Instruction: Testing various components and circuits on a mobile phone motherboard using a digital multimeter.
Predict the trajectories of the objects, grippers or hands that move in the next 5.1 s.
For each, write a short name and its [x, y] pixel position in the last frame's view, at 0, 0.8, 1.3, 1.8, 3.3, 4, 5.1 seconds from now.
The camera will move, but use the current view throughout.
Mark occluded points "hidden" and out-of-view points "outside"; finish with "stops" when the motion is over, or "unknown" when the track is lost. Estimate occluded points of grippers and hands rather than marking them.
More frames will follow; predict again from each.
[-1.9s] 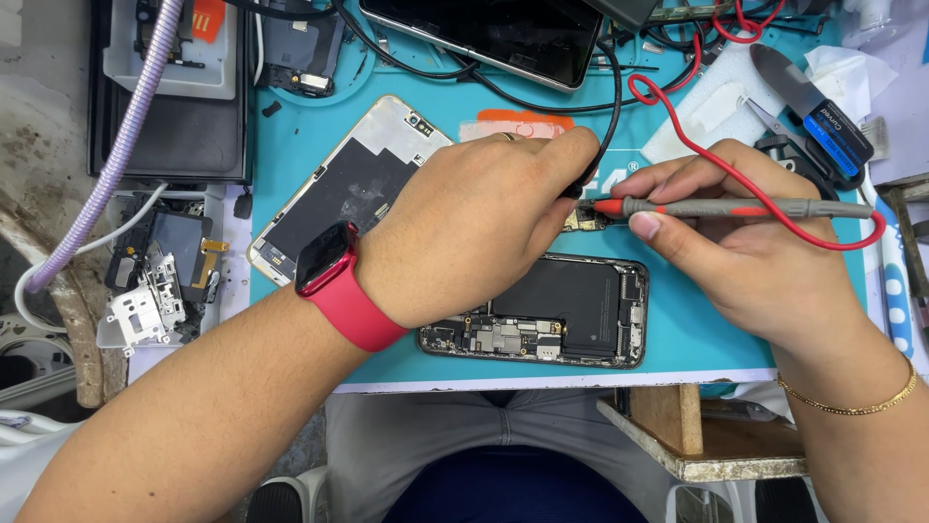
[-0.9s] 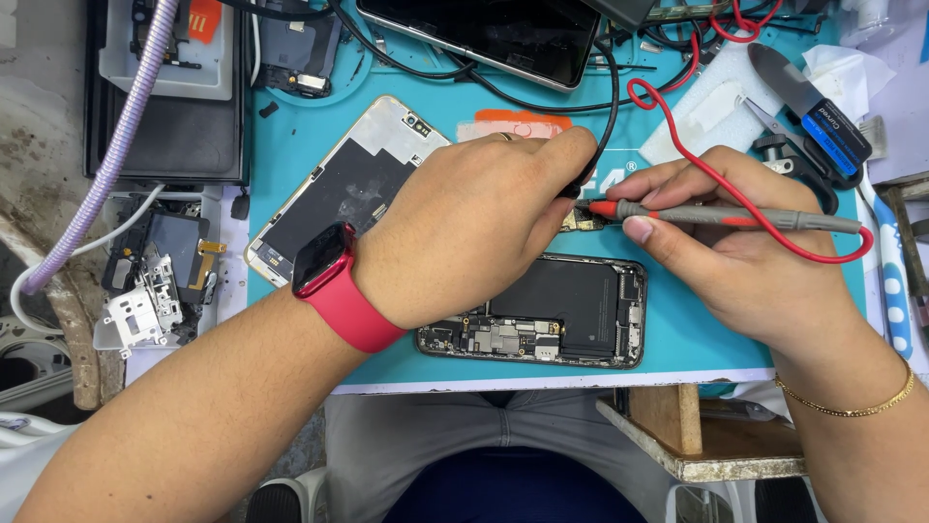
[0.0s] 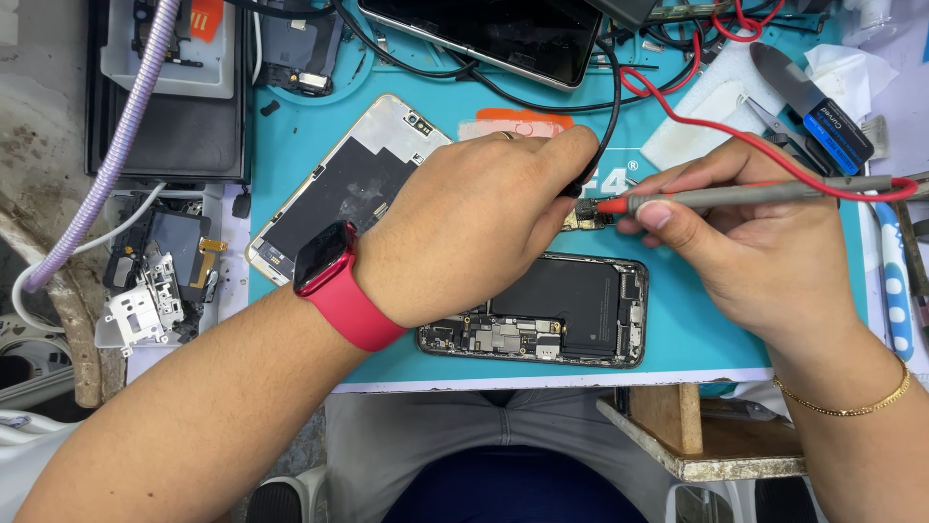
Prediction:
grey and red multimeter probe with red lead: [734, 195] [723, 209] stops

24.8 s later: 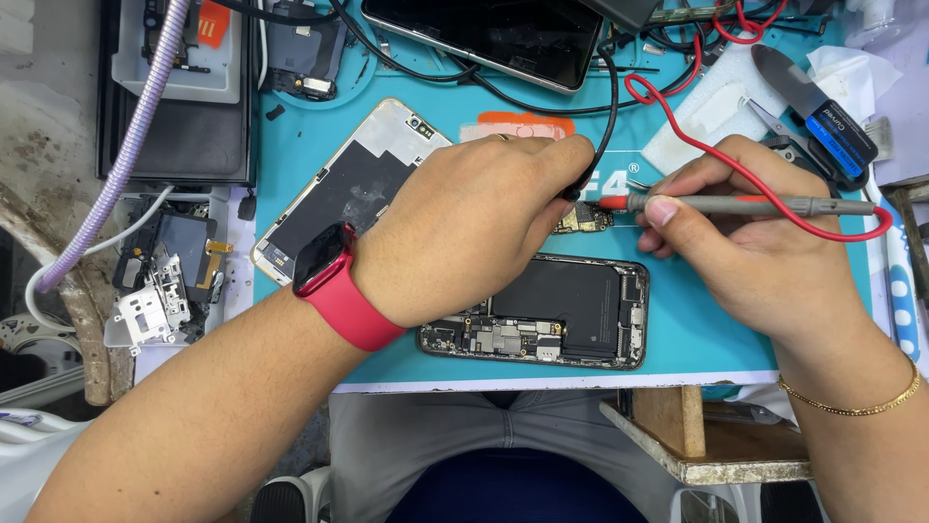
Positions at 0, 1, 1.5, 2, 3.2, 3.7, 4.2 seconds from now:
grey and red multimeter probe with red lead: [729, 205] [727, 205] [726, 207] [728, 203] [718, 208] stops

